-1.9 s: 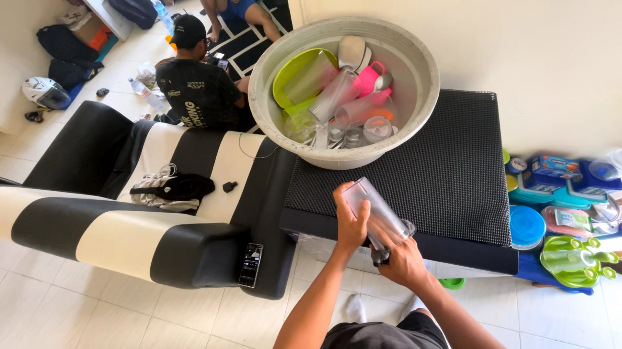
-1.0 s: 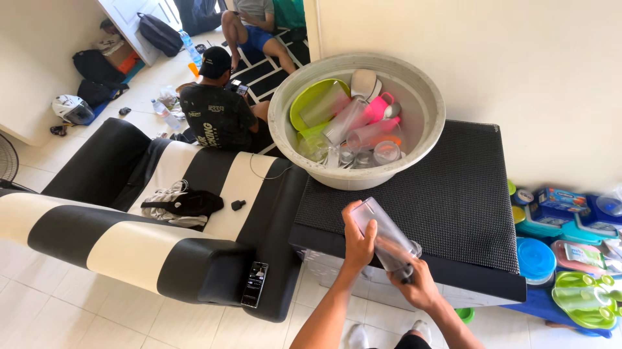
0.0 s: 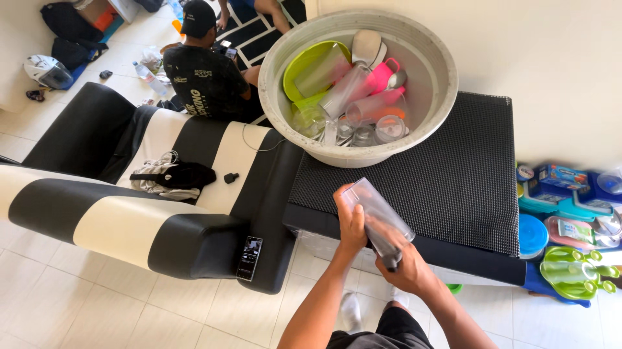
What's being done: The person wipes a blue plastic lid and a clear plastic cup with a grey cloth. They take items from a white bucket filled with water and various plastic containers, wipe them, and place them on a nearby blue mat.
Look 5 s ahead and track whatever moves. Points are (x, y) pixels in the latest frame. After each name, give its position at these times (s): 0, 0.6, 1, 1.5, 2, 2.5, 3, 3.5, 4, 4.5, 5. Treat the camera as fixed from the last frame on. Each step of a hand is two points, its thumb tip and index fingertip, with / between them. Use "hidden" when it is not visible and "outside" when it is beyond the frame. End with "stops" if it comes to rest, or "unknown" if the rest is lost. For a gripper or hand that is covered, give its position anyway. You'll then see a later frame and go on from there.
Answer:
left hand: (358, 205)/(354, 186) (368, 201)/(361, 180) (358, 197)/(354, 174) (359, 199)/(353, 176) (362, 196)/(358, 182) (369, 199)/(362, 184) (369, 204)/(362, 187) (370, 202)/(360, 184) (351, 197)/(350, 182) (349, 197)/(349, 183) (358, 195)/(355, 182)
right hand: (380, 256)/(372, 222) (376, 248)/(378, 219) (379, 247)/(383, 216) (396, 247)/(377, 236) (381, 256)/(371, 217) (386, 261)/(375, 223) (386, 261)/(376, 226) (381, 256)/(377, 224) (403, 250)/(379, 244) (374, 257)/(368, 221) (372, 251)/(371, 217)

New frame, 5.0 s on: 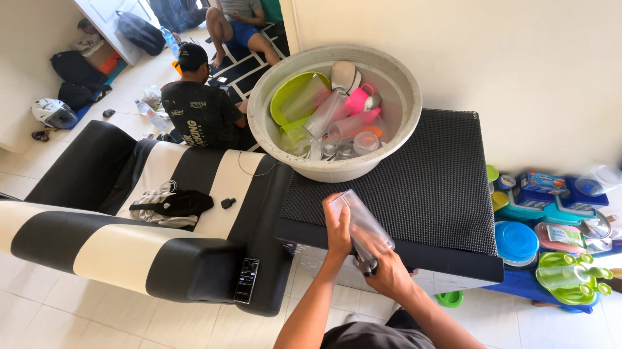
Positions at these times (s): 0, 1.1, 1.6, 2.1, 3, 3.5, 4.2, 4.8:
clear plastic cup: (361, 225) (369, 261) (376, 268) (376, 256) (361, 250) (389, 272) (372, 252) (395, 259)
grey cloth: (366, 257) (392, 307) (393, 308) (418, 292) (413, 278) (413, 286) (396, 302) (414, 285)
left hand: (345, 207)/(342, 195) (342, 244)/(348, 218) (366, 244)/(354, 229) (346, 243)/(349, 228) (363, 253)/(356, 232) (384, 274)/(380, 244) (365, 256)/(359, 232) (385, 261)/(384, 235)
right hand: (361, 261)/(357, 227) (387, 308)/(379, 288) (385, 318)/(368, 278) (403, 299)/(403, 283) (406, 290)/(405, 274) (404, 282)/(410, 261) (388, 316)/(383, 288) (405, 297)/(405, 269)

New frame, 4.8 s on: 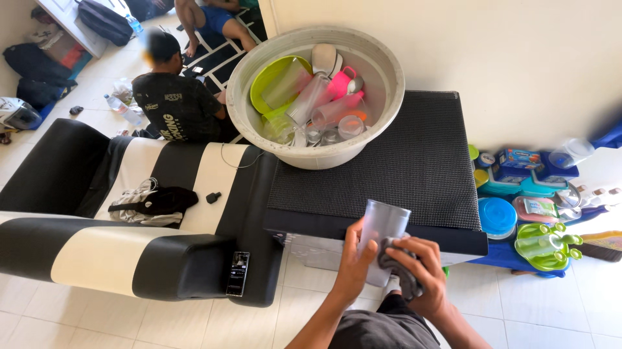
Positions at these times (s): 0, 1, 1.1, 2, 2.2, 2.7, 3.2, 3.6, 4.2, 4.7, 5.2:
clear plastic cup: (381, 241) (380, 238) (371, 232) (379, 249) (384, 260) (387, 264) (390, 263) (392, 263) (383, 245) (371, 241) (375, 240)
grey cloth: (400, 266) (400, 267) (391, 277) (404, 270) (423, 262) (431, 256) (434, 255) (435, 256) (404, 276) (386, 290) (385, 287)
left hand: (371, 244)/(369, 219) (368, 242)/(369, 216) (358, 235)/(358, 211) (373, 253)/(369, 224) (385, 267)/(379, 234) (389, 272)/(381, 237) (391, 269)/(384, 236) (393, 268)/(387, 235) (380, 250)/(371, 219) (357, 236)/(355, 214) (359, 234)/(360, 214)
right hand: (393, 278)/(391, 250) (390, 269)/(392, 251) (381, 280)/(381, 259) (397, 274)/(395, 251) (413, 255)/(415, 238) (423, 248)/(427, 234) (425, 249)/(430, 234) (425, 251)/(430, 236) (398, 280)/(395, 260) (375, 305)/(373, 277) (376, 300)/(374, 273)

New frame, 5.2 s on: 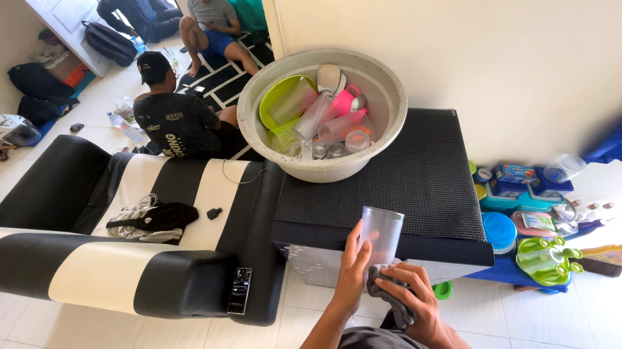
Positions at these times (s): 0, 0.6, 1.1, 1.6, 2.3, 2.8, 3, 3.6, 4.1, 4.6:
clear plastic cup: (379, 247) (387, 262) (388, 266) (396, 266) (378, 231) (389, 256) (392, 259) (386, 244) (374, 235) (385, 246)
grey cloth: (391, 293) (420, 266) (430, 257) (438, 259) (390, 289) (424, 259) (428, 244) (405, 263) (385, 287) (407, 255)
left hand: (365, 241)/(364, 223) (388, 269)/(379, 235) (392, 274)/(381, 240) (398, 271)/(388, 240) (359, 231)/(352, 210) (393, 264)/(375, 229) (395, 264)/(378, 232) (378, 246)/(376, 220) (354, 225)/(362, 213) (381, 258)/(373, 223)
right hand: (382, 307)/(380, 278) (412, 262)/(411, 243) (420, 254)/(422, 237) (427, 256)/(430, 239) (375, 309)/(380, 274) (414, 249)/(416, 233) (421, 239)/(424, 223) (396, 263)/(399, 245) (378, 295)/(375, 272) (403, 254)/(402, 233)

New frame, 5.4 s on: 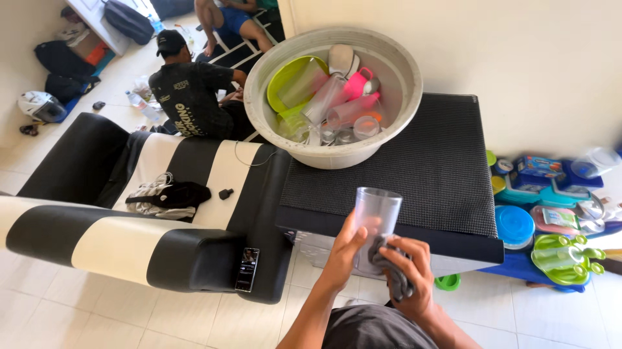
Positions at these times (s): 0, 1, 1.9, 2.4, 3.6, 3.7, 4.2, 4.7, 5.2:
clear plastic cup: (373, 229) (394, 244) (388, 252) (365, 239) (360, 230) (348, 227) (362, 238) stops
grey cloth: (392, 267) (442, 241) (426, 256) (412, 271) (425, 268) (428, 266) (420, 271) (429, 273) (404, 293)
left hand: (361, 228)/(368, 206) (399, 271)/(387, 218) (379, 270)/(393, 225) (362, 260)/(363, 216) (374, 261)/(348, 210) (371, 255)/(345, 208) (368, 256)/(358, 219) (372, 262)/(357, 226) (377, 262)/(354, 223)
right hand: (386, 269)/(384, 249) (438, 234)/(444, 219) (414, 251)/(412, 229) (403, 267)/(400, 248) (429, 259)/(431, 247) (429, 257)/(433, 245) (411, 259)/(416, 244) (415, 264)/(422, 247) (412, 269)/(408, 255)

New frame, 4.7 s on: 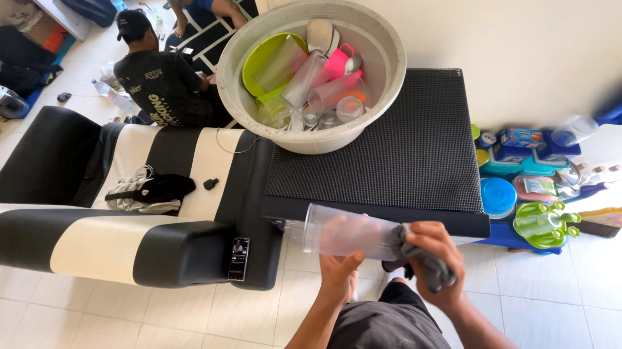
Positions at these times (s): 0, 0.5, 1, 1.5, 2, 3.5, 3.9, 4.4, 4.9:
clear plastic cup: (353, 234) (351, 231) (356, 242) (342, 236) (343, 237) (499, 221) (563, 226) (599, 226) (548, 239)
grey cloth: (420, 258) (396, 277) (417, 246) (401, 263) (395, 267) (418, 183) stops
left hand: (361, 253)/(345, 216) (366, 252)/(342, 213) (378, 265)/(348, 225) (357, 257)/(332, 219) (364, 258)/(335, 217) (524, 244)/(483, 204) (565, 265)/(515, 217) (556, 264)/(514, 235) (532, 265)/(503, 247)
right hand: (405, 251)/(411, 235) (403, 254)/(398, 240) (405, 243)/(410, 223) (398, 253)/(399, 242) (394, 254)/(394, 243) (564, 235)/(532, 198) (617, 237)/(596, 210) (607, 235)/outside (547, 240)/(567, 240)

